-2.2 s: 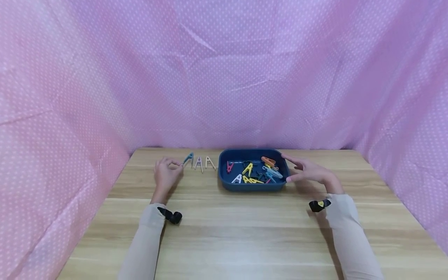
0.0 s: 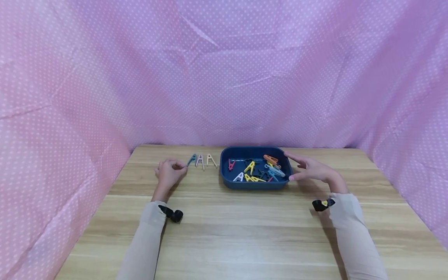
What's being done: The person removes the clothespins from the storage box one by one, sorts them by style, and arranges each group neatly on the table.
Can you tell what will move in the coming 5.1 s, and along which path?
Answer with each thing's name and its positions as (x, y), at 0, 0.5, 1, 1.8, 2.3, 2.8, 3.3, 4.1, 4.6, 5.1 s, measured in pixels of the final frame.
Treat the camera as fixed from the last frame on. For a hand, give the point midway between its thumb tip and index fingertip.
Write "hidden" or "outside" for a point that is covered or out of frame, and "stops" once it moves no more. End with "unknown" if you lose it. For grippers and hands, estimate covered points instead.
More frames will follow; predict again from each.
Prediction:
light blue clothespin: (276, 171) (276, 171) (276, 171) (276, 171) (276, 171) (276, 171) (276, 171) (275, 172) (276, 171) (265, 156)
left hand: (182, 169) (182, 170) (181, 167) (199, 156) (249, 156) (270, 165) (268, 166) (265, 168) (265, 169) (252, 156)

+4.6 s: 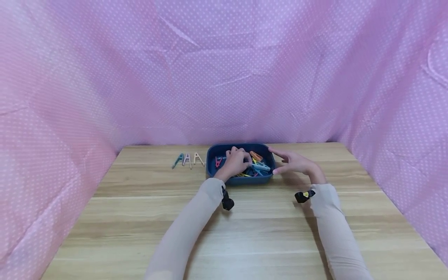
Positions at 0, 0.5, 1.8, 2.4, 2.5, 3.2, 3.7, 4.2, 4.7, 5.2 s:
light blue clothespin: (261, 166) (249, 152) (164, 150) (166, 158) (166, 158) stops
left hand: (250, 165) (237, 153) (156, 160) (157, 166) (158, 166) (165, 170) (166, 169) (165, 168) (168, 161) (185, 156)

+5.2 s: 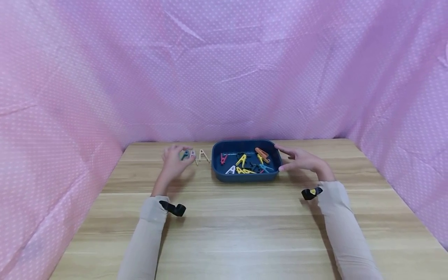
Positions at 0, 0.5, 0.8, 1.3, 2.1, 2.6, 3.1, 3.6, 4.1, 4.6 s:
orange clothespin: (261, 153) (261, 153) (261, 153) (261, 153) (266, 158) (265, 159) (264, 158) (255, 158) (247, 158) (245, 156)
left hand: (191, 153) (225, 148) (252, 151) (271, 158) (270, 163) (269, 163) (268, 161) (259, 157) (244, 160) (237, 158)

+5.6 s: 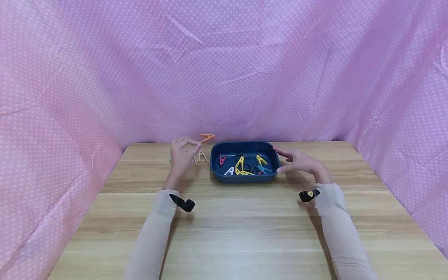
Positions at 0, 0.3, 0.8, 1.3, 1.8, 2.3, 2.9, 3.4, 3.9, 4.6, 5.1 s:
orange clothespin: (207, 138) (186, 139) (169, 147) (164, 152) (164, 155) stops
left hand: (197, 145) (177, 147) (160, 153) (156, 158) (156, 163) (159, 165) (162, 166) (162, 166) (166, 159) (200, 153) (224, 161)

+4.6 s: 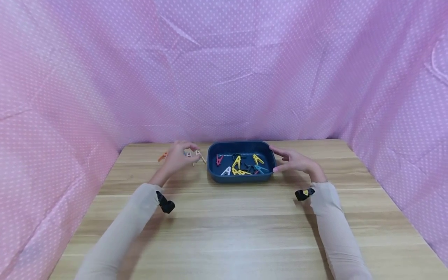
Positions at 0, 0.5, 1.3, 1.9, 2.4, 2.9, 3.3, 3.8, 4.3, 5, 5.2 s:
white clothespin: (227, 171) (227, 171) (227, 171) (227, 170) (227, 168) (228, 166) (226, 157) (213, 146) (193, 144) (162, 148) (157, 150)
left hand: (197, 154) (221, 162) (223, 171) (220, 169) (221, 168) (222, 166) (219, 157) (205, 148) (185, 146) (155, 151) (149, 153)

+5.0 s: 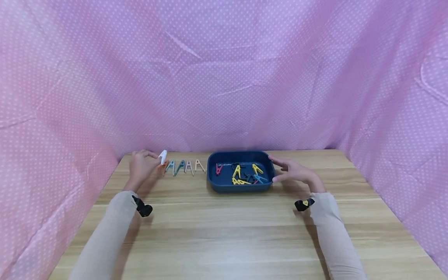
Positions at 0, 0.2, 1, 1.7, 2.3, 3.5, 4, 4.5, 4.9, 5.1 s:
white clothespin: (163, 156) (158, 158) (151, 164) (152, 166) stops
left hand: (155, 159) (150, 161) (143, 168) (144, 170) (146, 170) (147, 169) (154, 160) (178, 152) (201, 156) (212, 159)

